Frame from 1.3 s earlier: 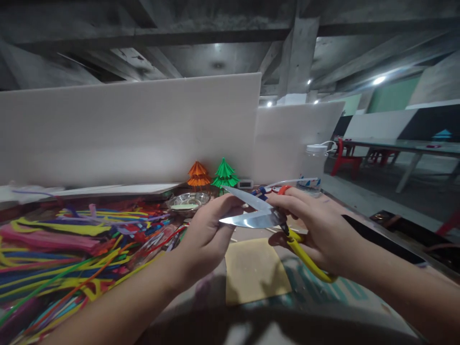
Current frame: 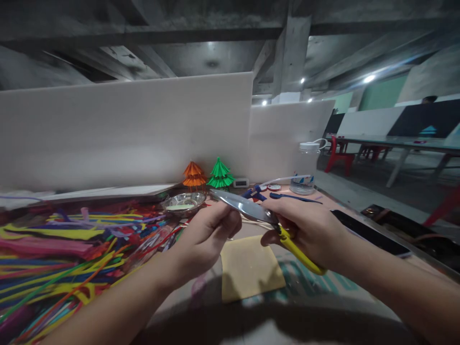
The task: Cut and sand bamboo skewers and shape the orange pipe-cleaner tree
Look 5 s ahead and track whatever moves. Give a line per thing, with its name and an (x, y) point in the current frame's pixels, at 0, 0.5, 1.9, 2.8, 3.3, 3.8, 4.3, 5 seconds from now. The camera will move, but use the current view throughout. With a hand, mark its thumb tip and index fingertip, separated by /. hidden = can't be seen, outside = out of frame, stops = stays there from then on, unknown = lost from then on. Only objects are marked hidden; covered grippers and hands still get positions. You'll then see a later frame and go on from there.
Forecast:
scissors with yellow and red handles: (269, 218) (266, 214) (277, 192) (265, 245) (266, 237) (274, 223) (277, 220) (285, 225)
bamboo skewer: (234, 207) (234, 206) (237, 207) (230, 235) (239, 242) (214, 248) (213, 248) (210, 249)
left hand: (239, 212)/(232, 233) (233, 209)/(235, 222) (238, 202)/(234, 219) (229, 236)/(230, 237) (237, 242)/(243, 248) (235, 255)/(241, 254) (234, 251)/(239, 252) (232, 248)/(236, 251)
right hand: (261, 237)/(256, 211) (257, 243)/(254, 206) (264, 206)/(264, 185) (269, 249)/(256, 233) (259, 250)/(253, 230) (277, 230)/(262, 215) (279, 217)/(268, 210) (363, 327)/(326, 310)

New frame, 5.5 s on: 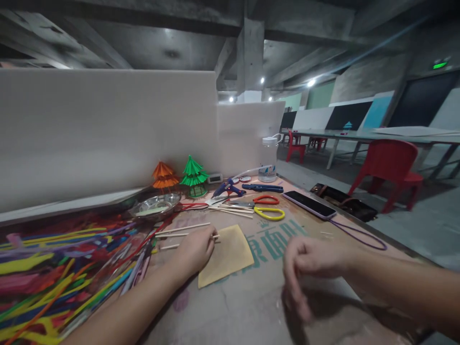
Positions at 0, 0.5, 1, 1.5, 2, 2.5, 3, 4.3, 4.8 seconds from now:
scissors with yellow and red handles: (253, 206) (254, 203) (254, 200) (222, 187) (220, 211) (220, 213) (220, 215) (225, 205) (220, 214)
bamboo skewer: (189, 242) (208, 218) (186, 198) (179, 203) (182, 210) (189, 212) (190, 214) (187, 210) (191, 213)
left hand: (211, 239)/(215, 241) (208, 218)/(208, 229) (183, 201)/(195, 204) (178, 203)/(191, 210) (182, 212)/(196, 217) (187, 215)/(186, 239) (187, 219)/(185, 244) (183, 213)/(198, 218) (187, 216)/(192, 238)

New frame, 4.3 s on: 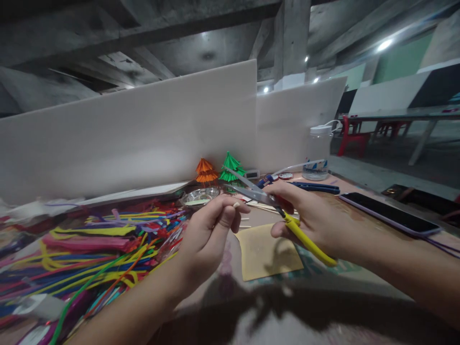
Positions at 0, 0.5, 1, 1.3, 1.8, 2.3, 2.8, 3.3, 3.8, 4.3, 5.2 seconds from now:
scissors with yellow and red handles: (273, 203) (268, 212) (267, 215) (274, 203) (268, 211) (269, 213) (268, 210) (283, 192) (278, 200) (304, 191) (298, 198)
bamboo skewer: (236, 205) (238, 208) (236, 206) (234, 204) (236, 205) (238, 207) (241, 214) (242, 219) (228, 223) hidden hidden
bamboo skewer: hidden hidden hidden hidden hidden hidden hidden hidden hidden (287, 212) (263, 185)
left hand: (233, 208)/(246, 215) (234, 211)/(240, 234) (235, 211)/(240, 230) (232, 207)/(243, 209) (235, 210)/(237, 222) (236, 211)/(241, 220) (239, 212)/(245, 214) (248, 220)/(238, 233) (247, 226)/(248, 226) (279, 218)/(277, 218) (261, 197)/(262, 187)
right hand: (261, 231)/(258, 196) (259, 243)/(254, 207) (263, 240)/(256, 210) (262, 232)/(259, 197) (260, 239)/(253, 204) (260, 242)/(254, 205) (262, 230)/(257, 205) (280, 198)/(277, 186) (280, 203)/(274, 194) (295, 194)/(292, 186) (293, 203)/(287, 193)

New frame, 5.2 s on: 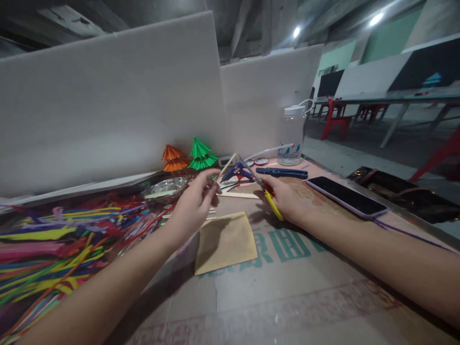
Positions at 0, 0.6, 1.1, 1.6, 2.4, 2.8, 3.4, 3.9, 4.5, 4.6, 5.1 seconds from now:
scissors with yellow and red handles: (262, 185) (246, 209) (244, 214) (243, 215) (249, 204) (245, 206) (243, 218) (243, 217) (244, 219) (243, 216) (244, 207)
bamboo skewer: (221, 173) (207, 214) (204, 219) (205, 219) (204, 221) (203, 220) (204, 221) (204, 222) (202, 220) stops
left hand: (217, 187)/(220, 176) (208, 214)/(215, 217) (208, 215)/(212, 222) (208, 215)/(211, 221) (208, 217)/(213, 228) (204, 215)/(211, 220) (207, 218)/(212, 221) (208, 219)/(213, 222) (209, 220)/(213, 222) (207, 218)/(212, 222) (202, 213)/(209, 221)
right hand: (255, 191)/(252, 181) (242, 221)/(238, 203) (239, 226)/(235, 206) (239, 227)/(234, 207) (239, 218)/(240, 200) (239, 223)/(238, 202) (240, 233)/(234, 208) (240, 233)/(234, 209) (242, 232)/(235, 214) (240, 230)/(235, 211) (238, 223)/(236, 202)

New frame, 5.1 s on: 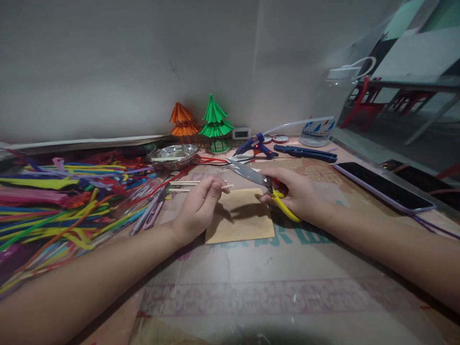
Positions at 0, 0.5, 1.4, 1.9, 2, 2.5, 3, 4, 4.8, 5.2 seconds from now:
scissors with yellow and red handles: (266, 183) (264, 193) (263, 196) (263, 197) (264, 197) (274, 170) (278, 167) (284, 160) (278, 169) (276, 171)
bamboo skewer: (218, 188) (219, 192) (219, 198) (212, 193) (211, 193) (204, 189) (204, 192) hidden (187, 195) (187, 195)
bamboo skewer: hidden hidden hidden hidden hidden hidden (244, 163) (250, 149) (210, 176) (193, 174)
left hand: (221, 182)/(225, 192) (226, 190)/(231, 195) (230, 193)/(231, 204) (230, 195)/(231, 203) (230, 194)/(229, 203) (224, 180)/(227, 183) (217, 176)/(222, 174) (243, 160)/(239, 162) (199, 171)/(201, 173) (226, 178)/(224, 180)
right hand: (258, 199)/(256, 177) (259, 205)/(253, 181) (261, 207)/(254, 185) (263, 207)/(255, 188) (262, 207)/(253, 189) (264, 180)/(265, 164) (267, 175)/(267, 162) (271, 169)/(272, 157) (268, 175)/(266, 161) (266, 177)/(265, 164)

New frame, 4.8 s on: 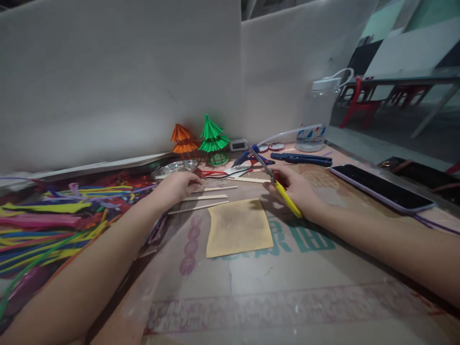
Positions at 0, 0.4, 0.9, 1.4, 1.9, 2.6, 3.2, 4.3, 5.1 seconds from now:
scissors with yellow and red handles: (272, 178) (271, 180) (271, 177) (273, 179) (270, 187) (261, 199) (262, 196) (264, 204) (261, 204)
bamboo skewer: (208, 190) (192, 190) stops
bamboo skewer: (248, 179) (246, 178) (230, 169) (235, 193) (226, 201) (221, 199) (222, 196) (228, 203) (229, 205)
left hand: (200, 184)/(202, 186) (226, 189)/(224, 192) (231, 187)/(228, 197) (223, 199)/(236, 190) (224, 202)/(229, 208) (224, 200)/(229, 199) (223, 199)/(231, 195) (223, 209)/(237, 207) (221, 213)/(239, 206)
right hand: (264, 184)/(262, 171) (262, 187)/(260, 174) (263, 186)/(261, 172) (265, 188)/(263, 174) (260, 202)/(258, 181) (257, 213)/(253, 192) (255, 213)/(252, 190) (263, 212)/(255, 197) (258, 214)/(253, 194)

